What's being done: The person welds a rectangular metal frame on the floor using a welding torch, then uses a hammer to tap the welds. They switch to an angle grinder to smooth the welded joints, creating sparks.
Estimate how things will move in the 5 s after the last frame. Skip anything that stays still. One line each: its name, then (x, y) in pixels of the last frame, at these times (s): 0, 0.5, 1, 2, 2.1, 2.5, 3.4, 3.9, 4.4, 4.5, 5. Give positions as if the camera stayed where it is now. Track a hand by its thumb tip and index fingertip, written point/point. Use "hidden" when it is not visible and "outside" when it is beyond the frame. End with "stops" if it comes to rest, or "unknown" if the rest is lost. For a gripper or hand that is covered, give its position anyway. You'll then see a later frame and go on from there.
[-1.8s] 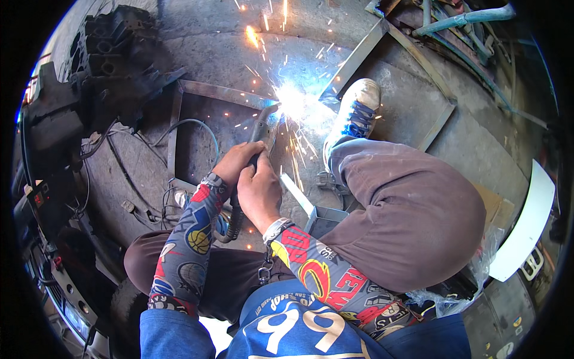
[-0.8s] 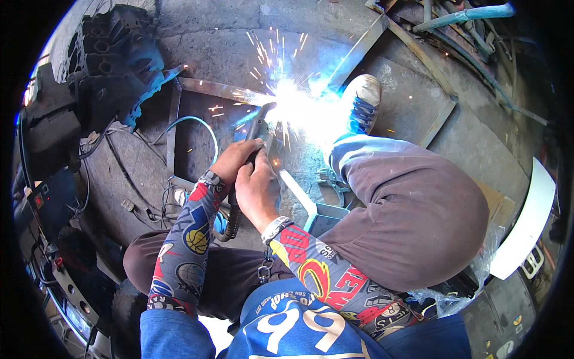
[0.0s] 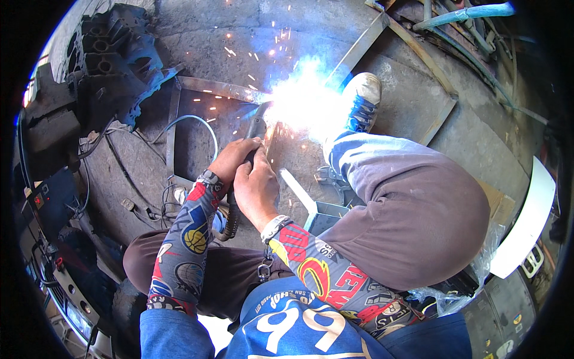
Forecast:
left hand: (256, 159)/(261, 146) (257, 156)/(262, 145) (255, 157)/(260, 145) (258, 156)/(263, 143) (259, 154)/(264, 142) (263, 155)/(268, 145) (267, 146)/(271, 142) stops

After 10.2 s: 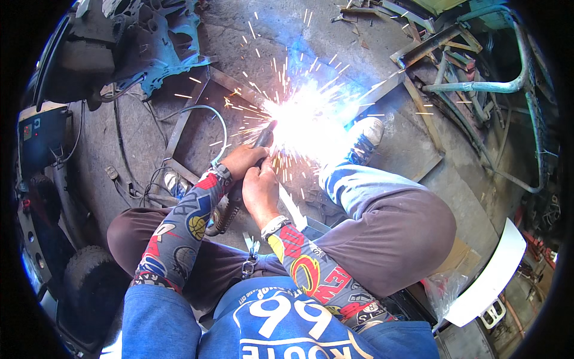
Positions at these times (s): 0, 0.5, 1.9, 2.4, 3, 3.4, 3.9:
welding torch: (259, 147) (260, 147) (257, 149) (255, 149) (253, 150) (232, 147) (111, 259)
left hand: (263, 161)/(266, 155) (264, 160)/(268, 156) (258, 164)/(265, 153) (257, 163)/(264, 156) (255, 165)/(261, 154) (238, 154)/(239, 155) (98, 252)/(115, 245)

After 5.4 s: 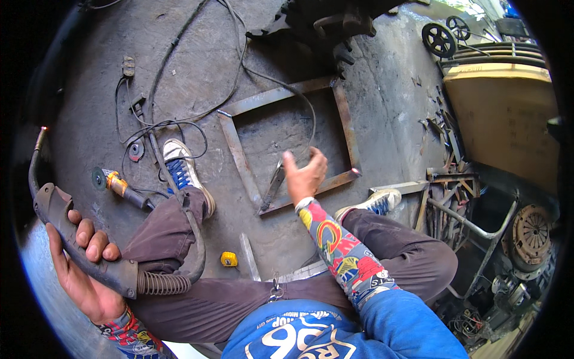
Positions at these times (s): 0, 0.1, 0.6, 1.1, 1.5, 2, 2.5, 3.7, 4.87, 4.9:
welding torch: (79, 241) (80, 240) (75, 251) (73, 249) (84, 270) (82, 269) (79, 259) (213, 180) (247, 177) (238, 185)
welding ground clamp: (275, 182) (275, 182) (272, 193) (274, 192) (275, 192) (301, 133) (254, 130) (248, 128) (323, 102) (323, 102)
rectangular metal frame: (291, 144) (291, 144) (291, 144) (291, 144) (291, 144) (291, 144) (291, 144) (291, 144) (344, 135) (342, 132)
left hand: (54, 228)/(72, 210) (54, 229)/(72, 212) (54, 241)/(72, 220) (56, 246)/(74, 222) (66, 268)/(78, 246) (64, 265)/(78, 239) (65, 259)/(81, 233) (216, 166)/(215, 170) (274, 187)/(254, 167) (264, 200)/(240, 175)
right hand: (287, 156)/(309, 148) (270, 177)/(278, 159) (281, 177)/(285, 171) (279, 174)/(280, 170) (287, 179)/(278, 171) (310, 154)/(320, 146) (267, 151)/(278, 147) (263, 146)/(268, 144) (331, 121)/(335, 123) (332, 121)/(336, 123)

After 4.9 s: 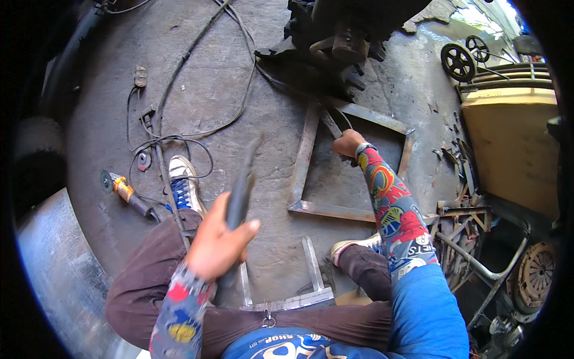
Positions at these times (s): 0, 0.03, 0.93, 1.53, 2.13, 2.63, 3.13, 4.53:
welding torch: (237, 206) (226, 215) (61, 271) (63, 249) (76, 248) (149, 251) (273, 267) (254, 226)
welding ground clamp: (332, 126) (332, 125) (319, 135) (333, 120) (335, 120) (340, 131) stops
left hand: (262, 220)/(246, 196) (248, 234)/(230, 203) (58, 272)/(70, 260) (54, 266)/(80, 246) (71, 251)/(85, 235) (177, 286)/(167, 241) (271, 273)/(267, 248) (249, 236)/(244, 225)
right hand: (338, 146)/(343, 149) (339, 147)/(344, 149) (303, 153)/(303, 156) (334, 138)/(343, 139) (332, 130)/(346, 137) (322, 210)/(336, 187) (269, 296)/(283, 253) (245, 263)/(267, 228)

